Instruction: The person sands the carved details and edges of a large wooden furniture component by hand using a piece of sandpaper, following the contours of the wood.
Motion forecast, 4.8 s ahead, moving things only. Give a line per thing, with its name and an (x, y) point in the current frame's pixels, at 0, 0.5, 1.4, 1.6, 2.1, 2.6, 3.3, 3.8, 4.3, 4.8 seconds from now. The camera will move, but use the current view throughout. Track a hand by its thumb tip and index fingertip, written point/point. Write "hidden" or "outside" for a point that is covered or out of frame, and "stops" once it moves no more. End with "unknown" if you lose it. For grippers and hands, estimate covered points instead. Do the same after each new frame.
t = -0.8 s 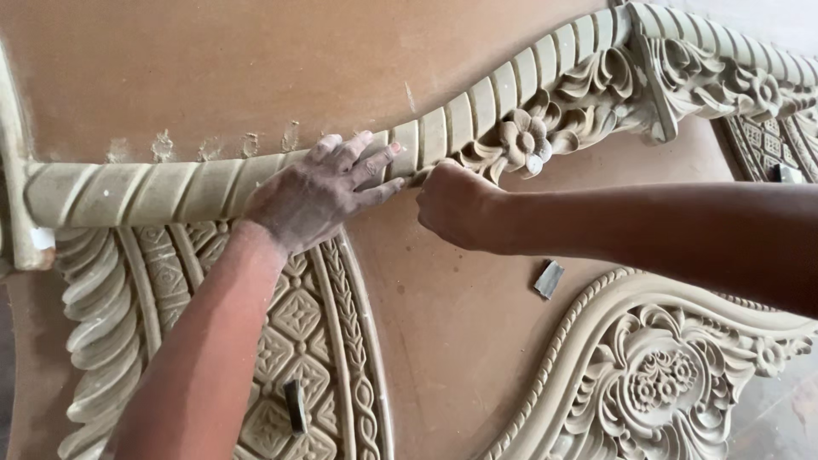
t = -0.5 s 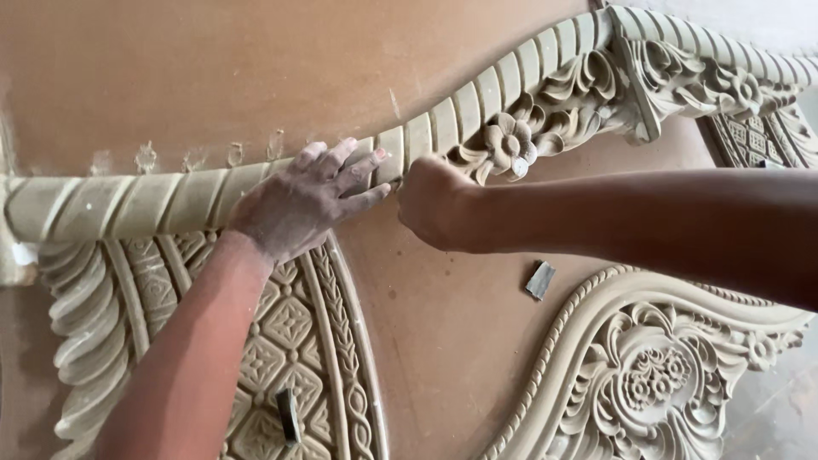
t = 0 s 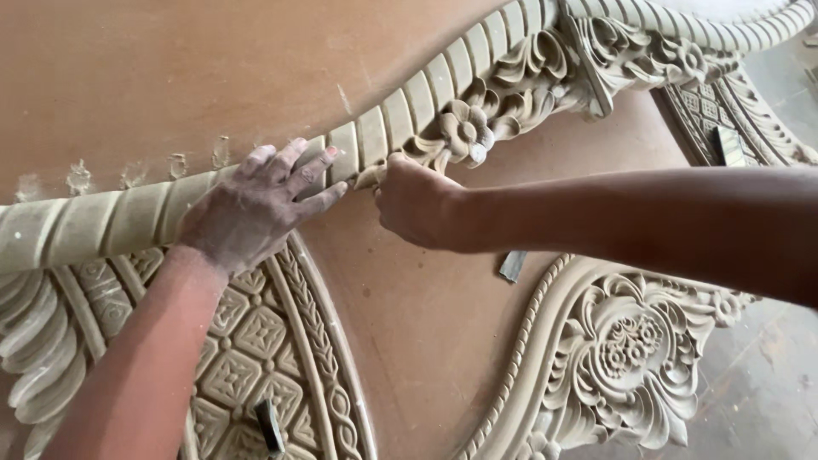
folded dark gray sandpaper piece: hidden hidden (383, 192) (432, 182) (377, 233) (402, 273) (361, 232) (347, 205) (359, 210) (370, 215)
left hand: (296, 191)/(343, 181) (265, 185)/(348, 183) (276, 186)/(350, 184) (267, 183)/(347, 187) (295, 194)/(355, 175) (303, 196)/(356, 175) (298, 217)/(355, 173) (313, 206)/(360, 175) (278, 220)/(360, 187) (277, 223)/(353, 182)
right hand: (410, 221)/(411, 212) (419, 229)/(422, 222) (418, 216)/(411, 203) (487, 230)/(491, 225) (395, 258)/(374, 223) (406, 278)/(398, 252) (366, 205)/(360, 199) (357, 179)/(355, 178) (372, 200)/(365, 192) (383, 190)/(379, 189)

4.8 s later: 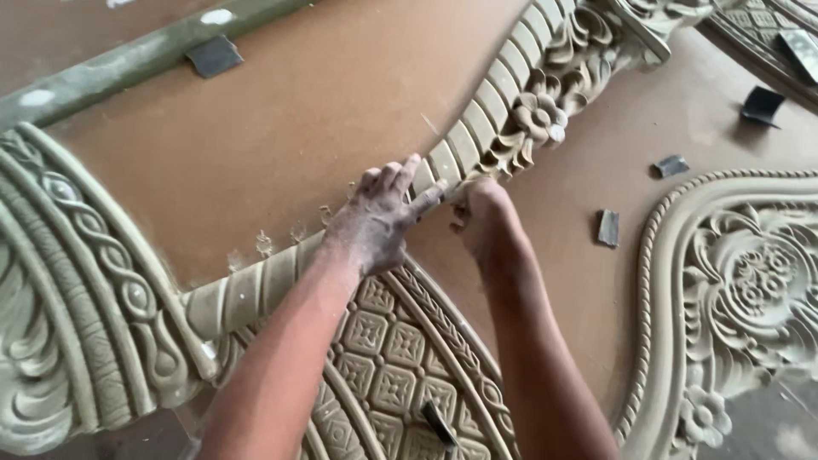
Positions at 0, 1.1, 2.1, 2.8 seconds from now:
folded dark gray sandpaper piece: (459, 212) (459, 206) (458, 224) (471, 274)
right hand: (464, 187)/(461, 186) (452, 156)/(453, 155) (462, 211)/(456, 206) (500, 295)/(486, 288)

